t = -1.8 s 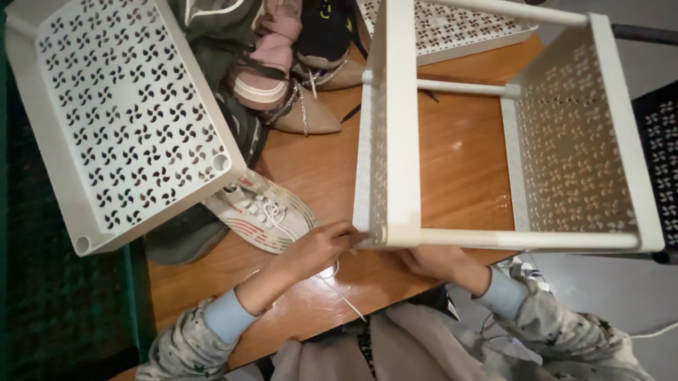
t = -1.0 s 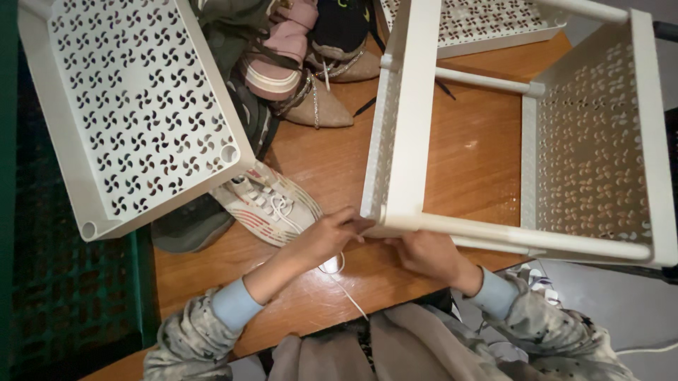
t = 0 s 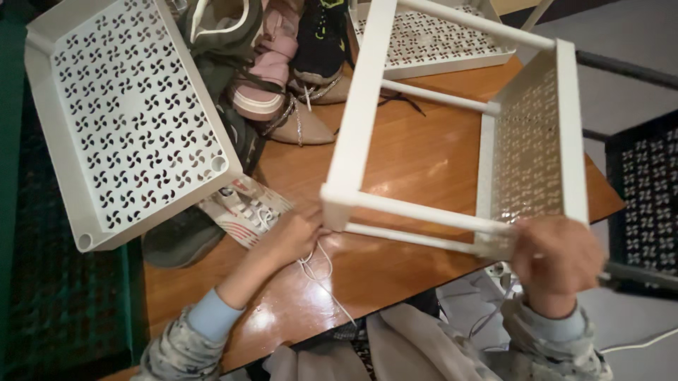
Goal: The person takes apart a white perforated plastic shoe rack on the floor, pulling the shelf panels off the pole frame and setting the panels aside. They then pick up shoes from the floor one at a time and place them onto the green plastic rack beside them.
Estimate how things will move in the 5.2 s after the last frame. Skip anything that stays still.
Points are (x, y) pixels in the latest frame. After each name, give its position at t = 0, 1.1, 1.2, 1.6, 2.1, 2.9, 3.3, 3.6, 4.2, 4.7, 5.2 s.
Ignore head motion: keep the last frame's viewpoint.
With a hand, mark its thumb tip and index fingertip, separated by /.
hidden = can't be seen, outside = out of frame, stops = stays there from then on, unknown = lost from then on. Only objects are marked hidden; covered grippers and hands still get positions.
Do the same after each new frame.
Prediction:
white shelf with white poles: (358, 111) (356, 111) (360, 107) (364, 98) (362, 99) (367, 90) (364, 94) (353, 98) (359, 99) (360, 94) (378, 97)
white shelf with black poles and black tray: (535, 153) (547, 153) (550, 152) (545, 152) (547, 143) (558, 138) (550, 139) (540, 138) (540, 137) (549, 141) (558, 138)
white plastic pole: (411, 237) (397, 231) (398, 233) (390, 232) (384, 222) (390, 210) (394, 212) (396, 215) (397, 216) (397, 219) (418, 220)
left hand: (333, 235)/(330, 221) (540, 249)/(538, 233) (545, 255)/(536, 240) (559, 261)/(533, 239) (542, 242)/(541, 224) (560, 240)/(542, 217) (476, 243)/(473, 221) (473, 247)/(471, 228) (484, 251)/(464, 237) (488, 257)/(470, 239) (493, 240)/(486, 239)
right hand: (523, 225)/(523, 224) (557, 265)/(600, 263) (559, 267)/(599, 267) (562, 260)/(588, 255) (576, 237)/(570, 212) (580, 225)/(573, 200) (569, 227)/(582, 204) (537, 241)/(586, 258) (513, 243)/(506, 220) (514, 233)/(507, 232) (518, 224)/(529, 220)

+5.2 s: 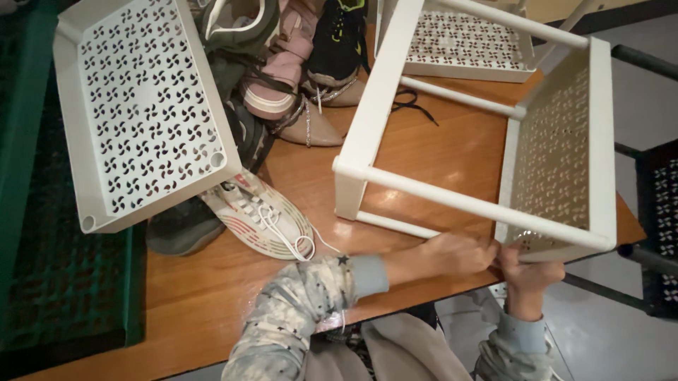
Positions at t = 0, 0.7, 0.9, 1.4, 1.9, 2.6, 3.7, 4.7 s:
white shelf with white poles: (379, 104) (337, 108) (339, 114) (370, 112) (375, 123) (393, 101) (279, 69) (269, 71)
white shelf with black poles and black tray: (559, 153) (553, 122) (551, 124) (565, 129) (591, 144) (594, 82) (552, 42) (552, 22)
white plastic pole: (413, 230) (403, 223) (407, 228) (439, 226) (463, 233) (474, 174) hidden hidden
left hand: (488, 254)/(481, 252) (484, 244)/(483, 237) (448, 253)/(457, 239) (347, 217)/(341, 194) (366, 222)/(363, 223) (429, 228)/(415, 192) (568, 132)/(583, 79) (647, 51)/(616, 73)
right hand: (515, 239)/(526, 236) (510, 222)/(533, 219) (517, 220)/(536, 217) (545, 213)/(567, 205) (591, 203)/(608, 197) outside (604, 100)/(646, 59) (646, 39)/(666, 51)

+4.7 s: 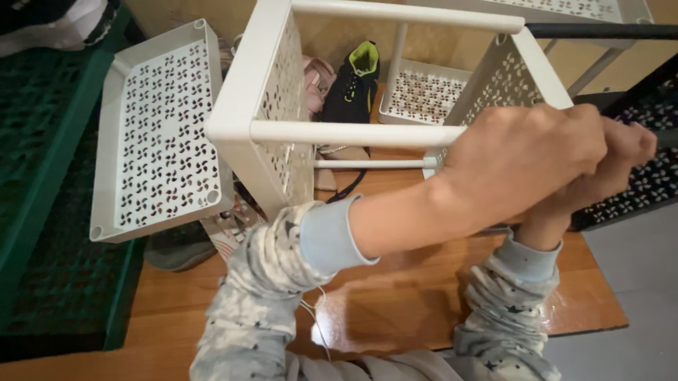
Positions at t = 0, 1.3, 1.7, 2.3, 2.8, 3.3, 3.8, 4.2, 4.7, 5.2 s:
white shelf with white poles: (265, 116) (298, 141) (306, 130) (262, 146) (234, 144) (205, 161) (244, 131) stops
white shelf with black poles and black tray: (509, 95) (528, 130) (535, 129) (556, 116) (599, 119) (581, 94) (568, 81) (559, 90) (563, 97) (502, 103)
white plastic pole: hidden (352, 253) (412, 210) (398, 202) (382, 212) (390, 188) (393, 168) stops
left hand: (571, 127)/(550, 141) (437, 226)/(427, 222) (423, 172)/(423, 163) (413, 153)/(406, 157) (389, 130)/(380, 129) (407, 89)/(403, 89) (593, 98)/(618, 59) (569, 96)/(579, 79) (490, 81)/(454, 31) (430, 187)/(424, 153)
right hand: (580, 117)/(597, 128) (467, 214)/(470, 214) (467, 223)/(467, 225) (488, 198)/(485, 203) outside/(656, 130) (587, 127)/(542, 105) outside outside (663, 129)/outside (432, 224)/(430, 221)

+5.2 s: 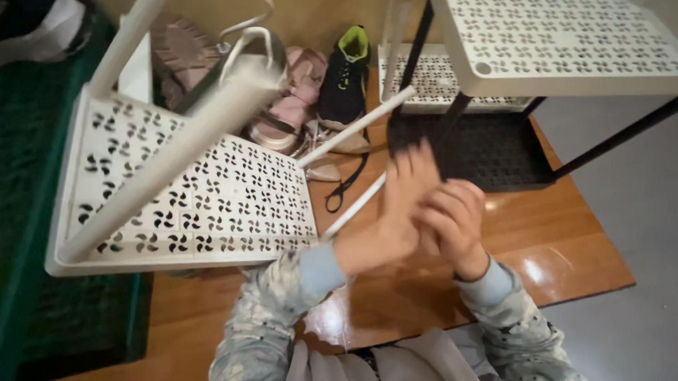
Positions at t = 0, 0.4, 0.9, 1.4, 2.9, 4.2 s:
white shelf with white poles: (191, 190) (203, 221) (199, 217) (195, 210) (179, 213) (272, 239)
white plastic pole: (355, 206) (362, 219) (371, 227) (392, 246) (391, 251) (460, 207)
left hand: (427, 178)/(419, 145) (297, 232)/(287, 205) (276, 220)/(270, 207) (272, 215)/(265, 207) (274, 220)/(266, 209) (212, 296)/(198, 292)
right hand: (430, 216)/(427, 213) (340, 246)/(343, 212) (359, 229)/(367, 201) (357, 265)/(362, 263) (347, 262)/(359, 254) (420, 209)/(430, 205)

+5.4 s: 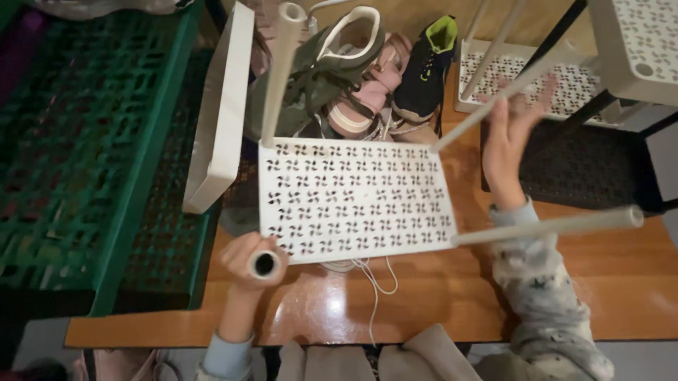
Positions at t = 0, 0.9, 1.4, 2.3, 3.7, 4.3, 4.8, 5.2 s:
white shelf with white poles: (357, 199) (353, 174) (341, 186) (400, 207) (368, 173) stops
white plastic pole: (548, 228) (519, 186) (454, 249) (575, 308) (501, 217) (478, 226) (488, 234) (493, 224)
left hand: (274, 242)/(268, 248) (292, 236)/(288, 235) (299, 238)/(299, 248) (318, 246)/(331, 233) (316, 233)/(309, 232) (314, 242)/(311, 214) (307, 227)/(316, 217) (316, 235)/(316, 213)
right hand: (501, 105)/(549, 81) (500, 63)/(506, 38) (555, 96)/(561, 70) (608, 155)/(623, 132) (319, 245)/(299, 194) (323, 308)/(319, 287) (281, 297)/(289, 286) (299, 265)/(300, 252)

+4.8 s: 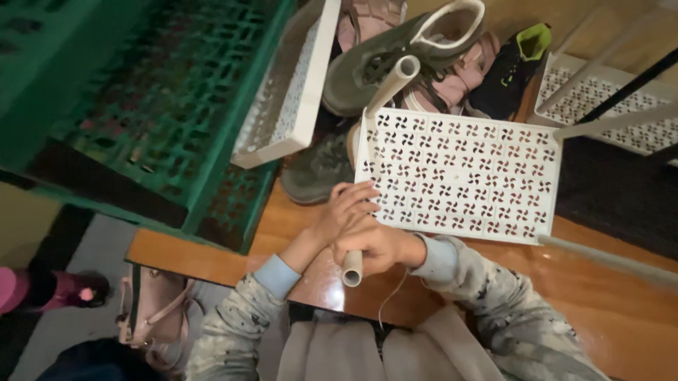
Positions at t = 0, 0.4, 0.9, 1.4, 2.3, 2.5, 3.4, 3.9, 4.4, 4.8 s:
white perforated tray: (288, 85) (288, 85) (288, 85) (287, 81) (470, 104) (523, 107) (565, 115) (587, 120) (591, 175) (596, 171)
white shelf with white poles: (458, 176) (451, 173) (443, 173) (445, 176) (562, 264) stops
white plastic pole: (609, 259) (615, 250) (614, 245) (630, 250) outside outside outside outside hidden hidden
left hand: (366, 215)/(376, 207) (372, 224)/(377, 203) (332, 194)/(321, 178) (302, 156)/(287, 148) (423, 232)/(422, 244) (431, 226)/(423, 240) unknown
right hand: (346, 274)/(351, 266) (363, 249)/(363, 237) (381, 176)/(390, 136) (382, 173)/(389, 135) (564, 178)/(661, 178) (590, 174)/outside (558, 155)/(677, 135) (560, 214)/outside (626, 265)/(609, 264) (607, 253)/(612, 251)

